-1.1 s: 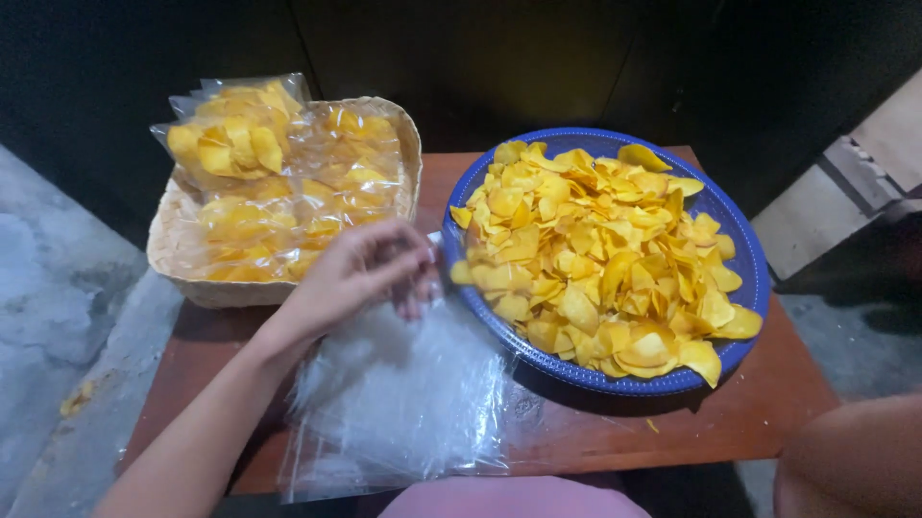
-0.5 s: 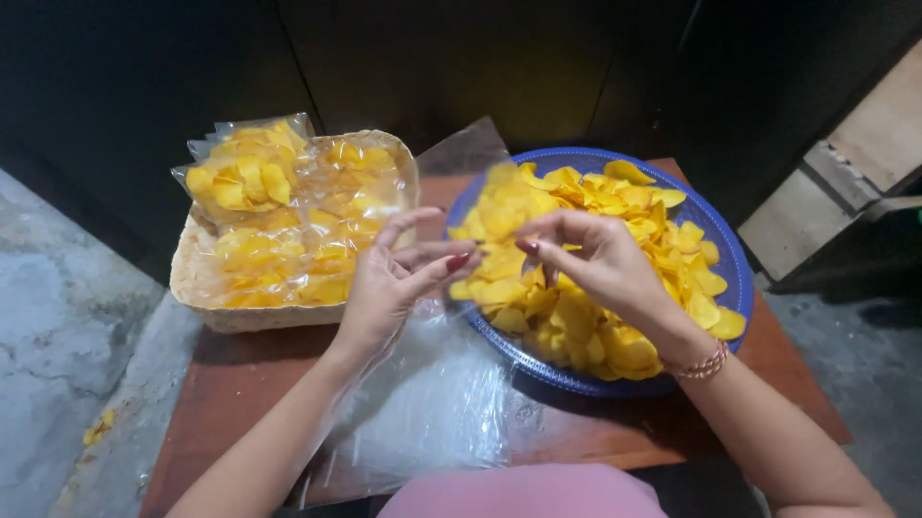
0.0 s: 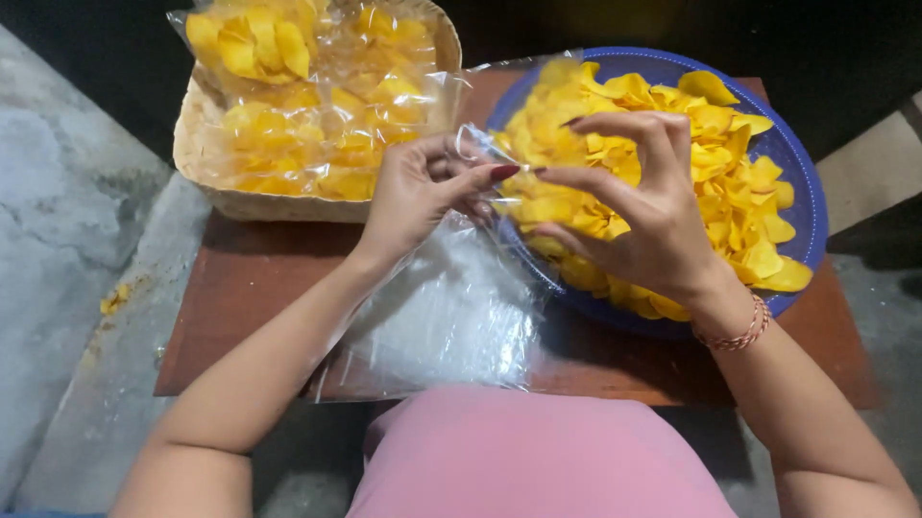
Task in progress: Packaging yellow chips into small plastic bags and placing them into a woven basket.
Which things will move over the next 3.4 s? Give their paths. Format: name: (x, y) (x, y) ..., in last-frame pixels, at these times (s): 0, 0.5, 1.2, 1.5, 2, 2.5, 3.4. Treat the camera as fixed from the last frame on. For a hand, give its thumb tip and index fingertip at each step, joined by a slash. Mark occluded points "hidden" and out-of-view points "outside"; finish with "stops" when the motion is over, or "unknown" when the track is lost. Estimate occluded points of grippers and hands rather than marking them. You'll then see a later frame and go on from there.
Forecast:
small clear plastic bag: (521, 151) (510, 182) (536, 160) (491, 208) (478, 215) (577, 92) (548, 148)
left hand: (496, 174)/(486, 162) (467, 166)/(396, 60) (489, 186)/(527, 152) (476, 160)/(509, 181) (459, 150)/(519, 150) (443, 119)/(516, 115) (464, 143)/(533, 145)
right hand: (529, 231)/(548, 166) (521, 159)/(562, 174) (496, 223)/(482, 202) (484, 192)/(503, 196) (487, 278)/(473, 256) (559, 133)/(521, 152) (668, 161)/(590, 121)

